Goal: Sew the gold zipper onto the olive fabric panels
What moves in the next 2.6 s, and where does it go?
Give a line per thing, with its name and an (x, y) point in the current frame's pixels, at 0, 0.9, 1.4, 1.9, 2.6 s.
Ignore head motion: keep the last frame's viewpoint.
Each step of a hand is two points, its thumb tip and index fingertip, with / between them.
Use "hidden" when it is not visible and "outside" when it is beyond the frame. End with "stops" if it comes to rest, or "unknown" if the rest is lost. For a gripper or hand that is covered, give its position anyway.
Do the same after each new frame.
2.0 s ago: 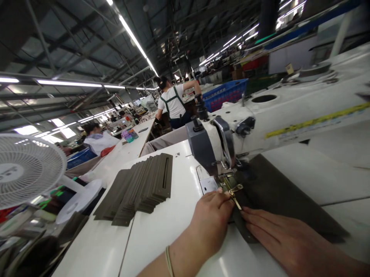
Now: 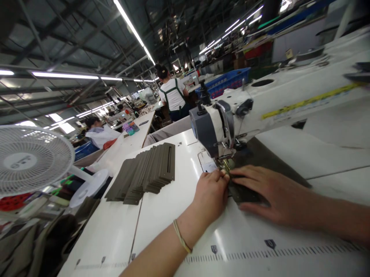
olive fabric panel with gold zipper: (257, 168) (255, 158) (249, 162) (248, 156) (246, 154)
left hand: (224, 186)/(230, 180) (221, 175)/(229, 176) (228, 186)/(231, 184) (225, 176)/(226, 175) (223, 172)/(222, 174)
right hand: (238, 188)/(230, 177) (242, 174)/(223, 174) (254, 182)/(231, 180) (246, 169)/(226, 169) (243, 163)/(226, 169)

